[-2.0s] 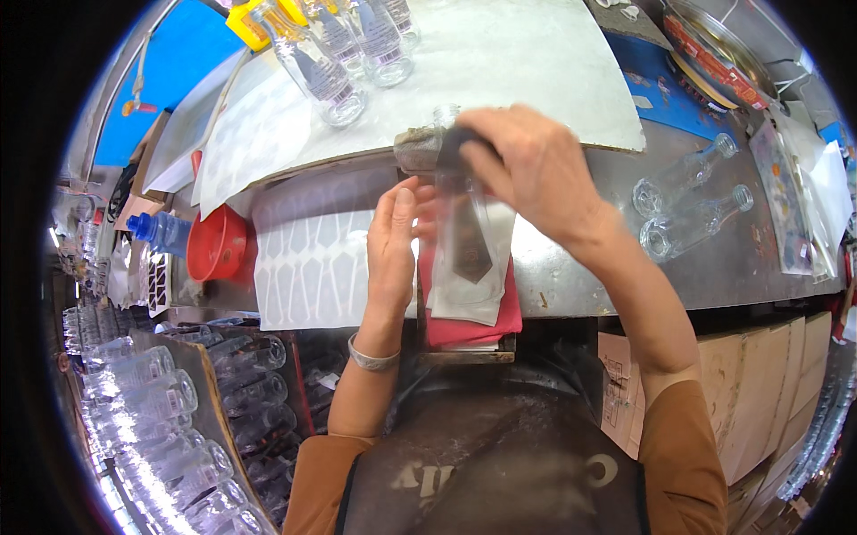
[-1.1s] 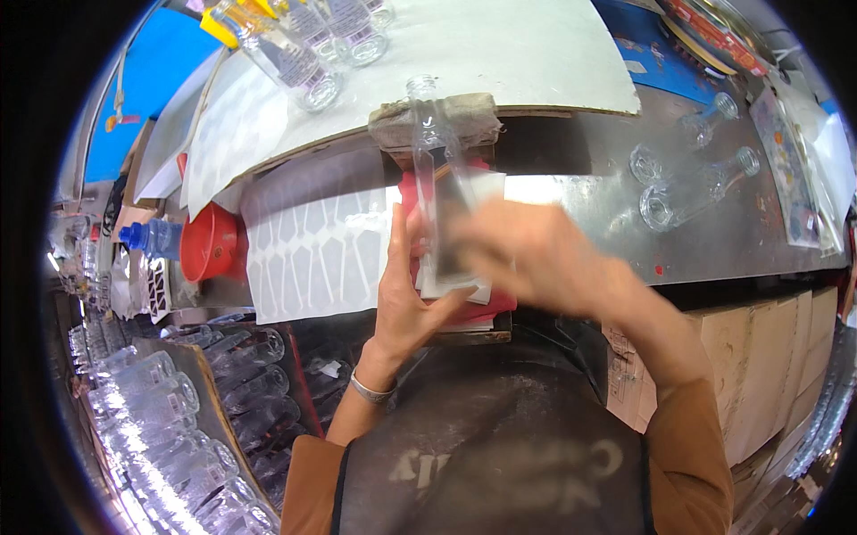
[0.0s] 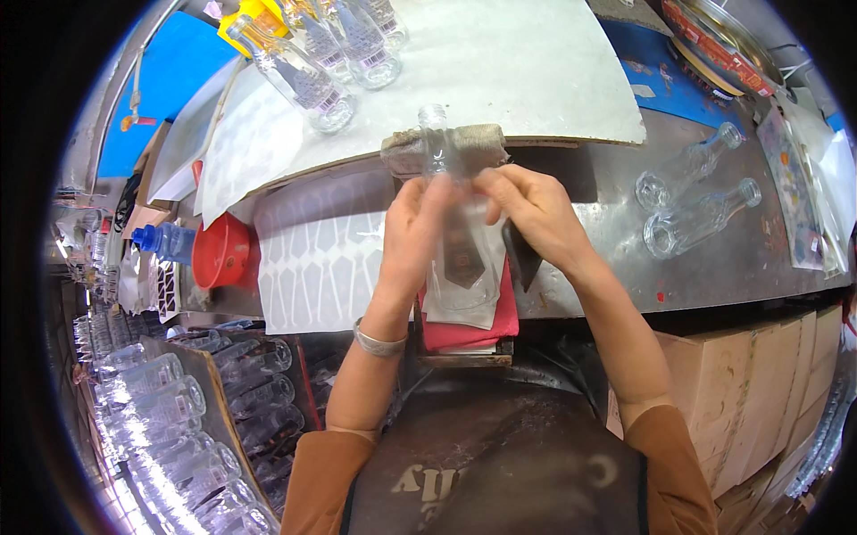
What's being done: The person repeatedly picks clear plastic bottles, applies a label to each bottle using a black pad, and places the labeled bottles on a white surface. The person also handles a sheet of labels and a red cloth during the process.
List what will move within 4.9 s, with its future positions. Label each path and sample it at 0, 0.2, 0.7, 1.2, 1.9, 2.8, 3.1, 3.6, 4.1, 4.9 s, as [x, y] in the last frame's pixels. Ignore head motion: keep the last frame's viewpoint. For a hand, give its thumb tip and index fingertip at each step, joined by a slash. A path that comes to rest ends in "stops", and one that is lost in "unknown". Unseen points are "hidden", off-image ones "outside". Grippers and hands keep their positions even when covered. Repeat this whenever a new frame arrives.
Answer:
black squeegee pad: [522, 254] [505, 252] [520, 229] [511, 178] [460, 141] [505, 324] [538, 323] [561, 313] [553, 307] [567, 294]
white cover paper sheet: [257, 138] [257, 138] [257, 138] [257, 138] [257, 138] [257, 138] [257, 138] [257, 138] [252, 146] [230, 148]
left hand: [435, 172]/[454, 188] [421, 172]/[456, 187] [406, 179]/[445, 181] [448, 204]/[441, 161] [450, 249]/[406, 181] [476, 296]/[410, 232] [482, 296]/[419, 227] [293, 172]/[276, 161] [289, 157]/[285, 159] [211, 153]/[193, 159]
right hand: [484, 175]/[477, 192] [446, 185]/[465, 197] [503, 155]/[487, 186] [512, 164]/[509, 138] [463, 132]/[454, 107] [520, 314]/[505, 303] [506, 259]/[497, 250] [538, 261]/[542, 240] [538, 246]/[536, 232] [556, 239]/[552, 229]

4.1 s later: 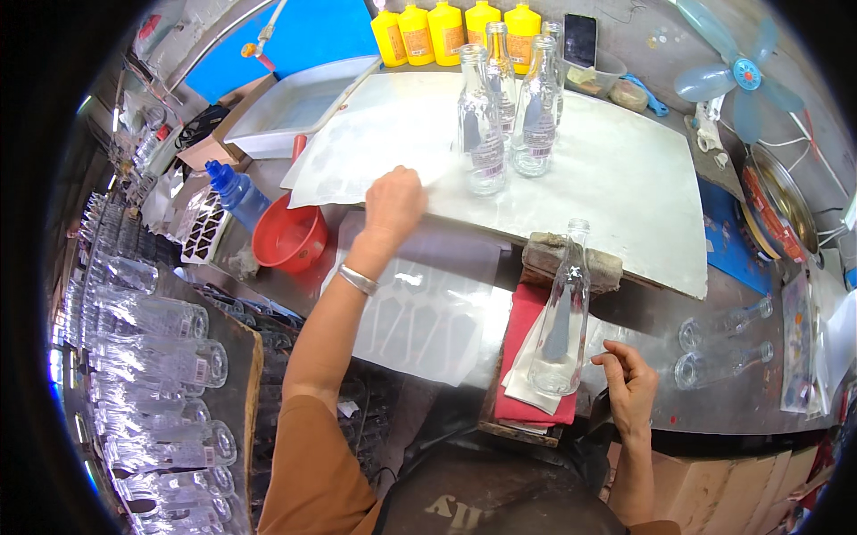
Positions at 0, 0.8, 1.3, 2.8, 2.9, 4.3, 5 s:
black squeegee pad: [601, 408] [609, 401] [617, 407] [640, 417] [636, 420] [600, 430] [548, 419]
white cover paper sheet: [375, 154] [344, 141] [297, 119] [595, 333] [592, 336] [545, 365] [510, 350]
left hand: [414, 188]/[408, 187] [334, 137]/[311, 131] [286, 132]/[282, 136] [357, 208]/[350, 191] [359, 208]/[353, 189] [357, 200]/[351, 185] [489, 325]/[506, 306]
right hand: [606, 358]/[606, 346] [616, 355]/[612, 346] [623, 362]/[623, 352] [651, 351]/[633, 337] [646, 353]/[628, 338] [596, 385]/[577, 366] [546, 365]/[527, 347]

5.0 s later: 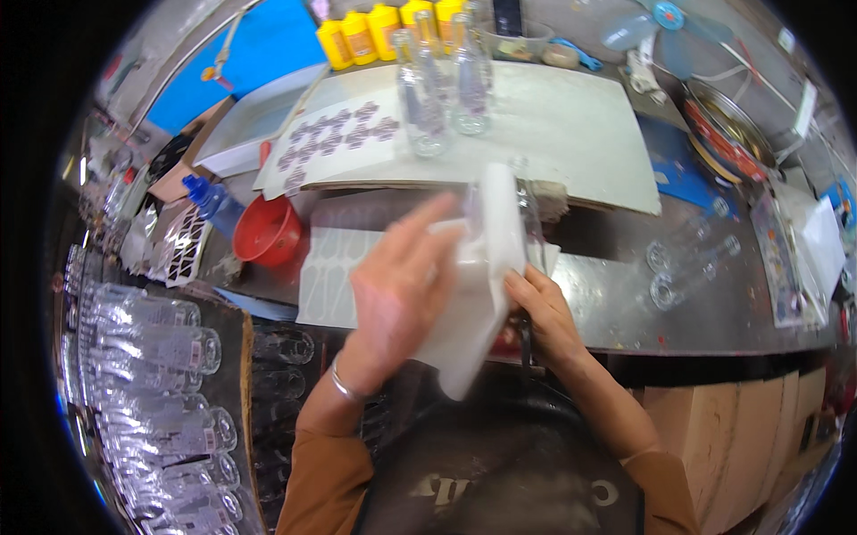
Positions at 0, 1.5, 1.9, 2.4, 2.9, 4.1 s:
black squeegee pad: [524, 337] [604, 367] [697, 348] [788, 318] [579, 367] [551, 381]
white cover paper sheet: [475, 281] [512, 331] [748, 217] [814, 246] stops
small purple printed label: hidden [555, 280] [440, 247] [534, 271] [540, 297] [526, 284]
left hand: [444, 244]/[454, 222] [531, 272]/[548, 263] [437, 239]/[443, 219] [518, 283]/[539, 248] [533, 304]/[577, 228] [516, 269]/[529, 250]
right hand: [506, 279]/[489, 273] [567, 334]/[544, 305] [825, 293]/[814, 264] [804, 263]/[788, 256] [548, 304]/[540, 294] [518, 332]/[517, 334]

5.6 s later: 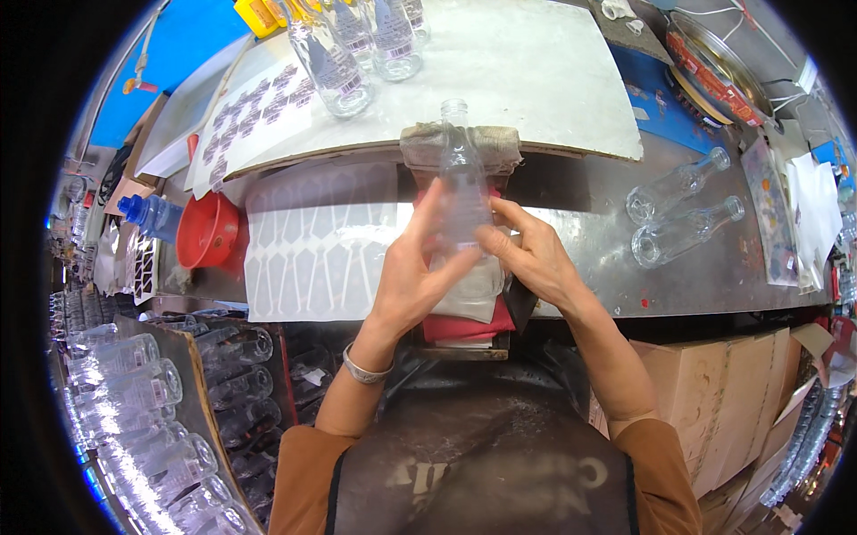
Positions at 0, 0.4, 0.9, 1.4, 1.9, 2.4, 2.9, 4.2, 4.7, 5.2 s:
clear bottle with tie-shaped decal: [463, 201] [465, 203] [462, 205] [463, 206] [462, 206] [467, 208] [465, 212] [452, 207] [470, 216] [479, 221]
black squeegee pad: [520, 302] [521, 298] [526, 301] [524, 302] [525, 300] [510, 210] [471, 165] [483, 251] [517, 230] [553, 208]
small purple printed label: [462, 225] [464, 224] [461, 226] [460, 229] [460, 227] [468, 236] [471, 230] [451, 237] [467, 237] [482, 256]
left hand: [475, 252]/[438, 181] [461, 246]/[434, 181] [459, 244]/[462, 195] [463, 247]/[459, 197] [461, 248]/[457, 198] [466, 250]/[460, 198] [471, 251]/[415, 175] [464, 303]/[400, 218] [417, 263]/[382, 204] [481, 238]/[457, 184]
right hand: [478, 233]/[483, 201] [479, 232]/[484, 204] [481, 238]/[486, 204] [476, 241]/[485, 208] [487, 229]/[488, 206] [517, 203]/[513, 173] [482, 165]/[472, 138] [506, 275]/[499, 258] [462, 188]/[458, 169] [519, 148]/[509, 137]

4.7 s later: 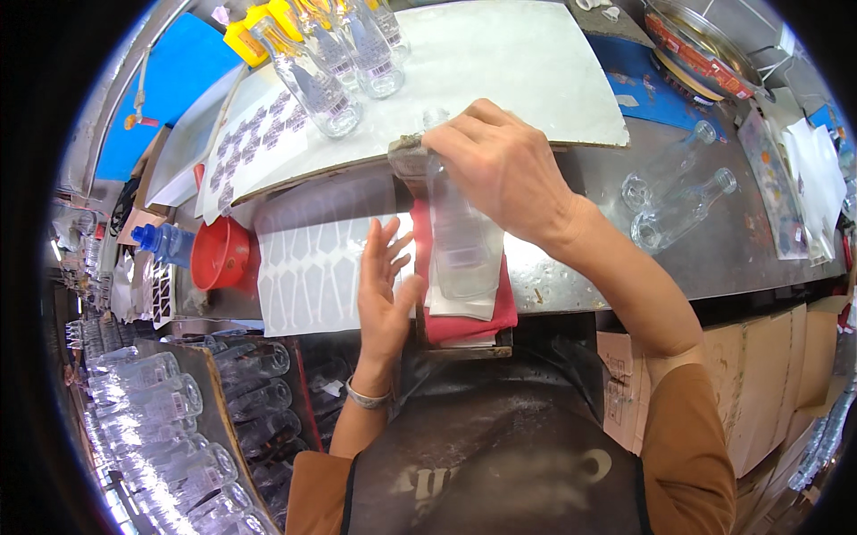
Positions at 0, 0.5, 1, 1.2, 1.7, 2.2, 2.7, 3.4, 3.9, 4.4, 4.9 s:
clear bottle with tie-shaped decal: [459, 221] [474, 222] [454, 20] [435, 17] [427, 66] stops
black squeegee pad: [500, 228] [532, 203] [481, 1] outside [547, 87] [664, 292] [522, 272] [538, 309] [548, 333] stops
small purple printed label: [462, 241] [479, 258] [447, 52] [430, 36] [422, 36] [422, 36] [422, 36] [422, 36] hidden hidden hidden
clear plain bottle: [680, 214] [680, 214] [680, 214] [680, 214] [655, 225] [617, 242] [453, 212] stops
left hand: [413, 270]/[376, 217] [470, 240]/[445, 191] [434, 268]/[401, 211] [420, 264]/[397, 217] [432, 273]/[420, 227] [487, 297]/[475, 232] [444, 242]/[420, 200] [470, 302]/[429, 240] [394, 327]/[387, 312] [384, 324]/[383, 317] [381, 320]/[378, 315]
right hand: [444, 195]/[438, 177] [488, 150]/[483, 140] outside outside [532, 25]/outside [633, 203]/[647, 181] [502, 201]/[500, 181] [493, 288]/[494, 250] [533, 277]/[529, 255] [534, 280]/[529, 264] [535, 285]/[532, 272]

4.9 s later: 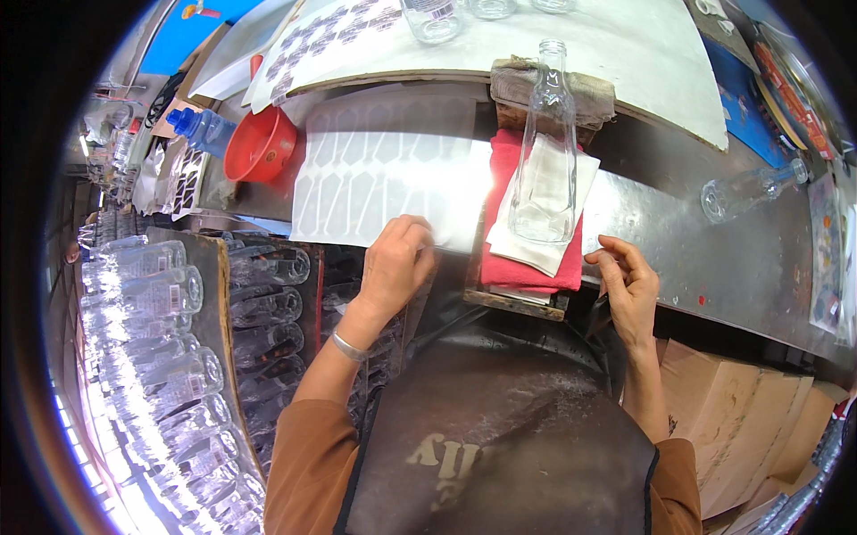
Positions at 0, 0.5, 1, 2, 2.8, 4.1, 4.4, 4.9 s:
black squeegee pad: [597, 316] [597, 317] [597, 317] [600, 318] [581, 317] hidden hidden [468, 212]
sheet of tie-shaped labels: [386, 169] [386, 167] [387, 167] [373, 149] [381, 168] [381, 169] [381, 165] [377, 162]
left hand: [426, 247]/[425, 240] [417, 237]/[418, 236] [415, 239]/[416, 240] [354, 188]/[364, 190] [418, 228]/[416, 231] [438, 254]/[434, 219] [429, 259]/[414, 226] [393, 255]/[374, 229]
right hand: [602, 257]/[600, 242] [602, 258]/[599, 244] [601, 257]/[598, 243] [600, 258]/[597, 245] [567, 259]/[559, 238] [449, 215]/[453, 206] [446, 216]/[459, 203] [440, 181]/[446, 177]

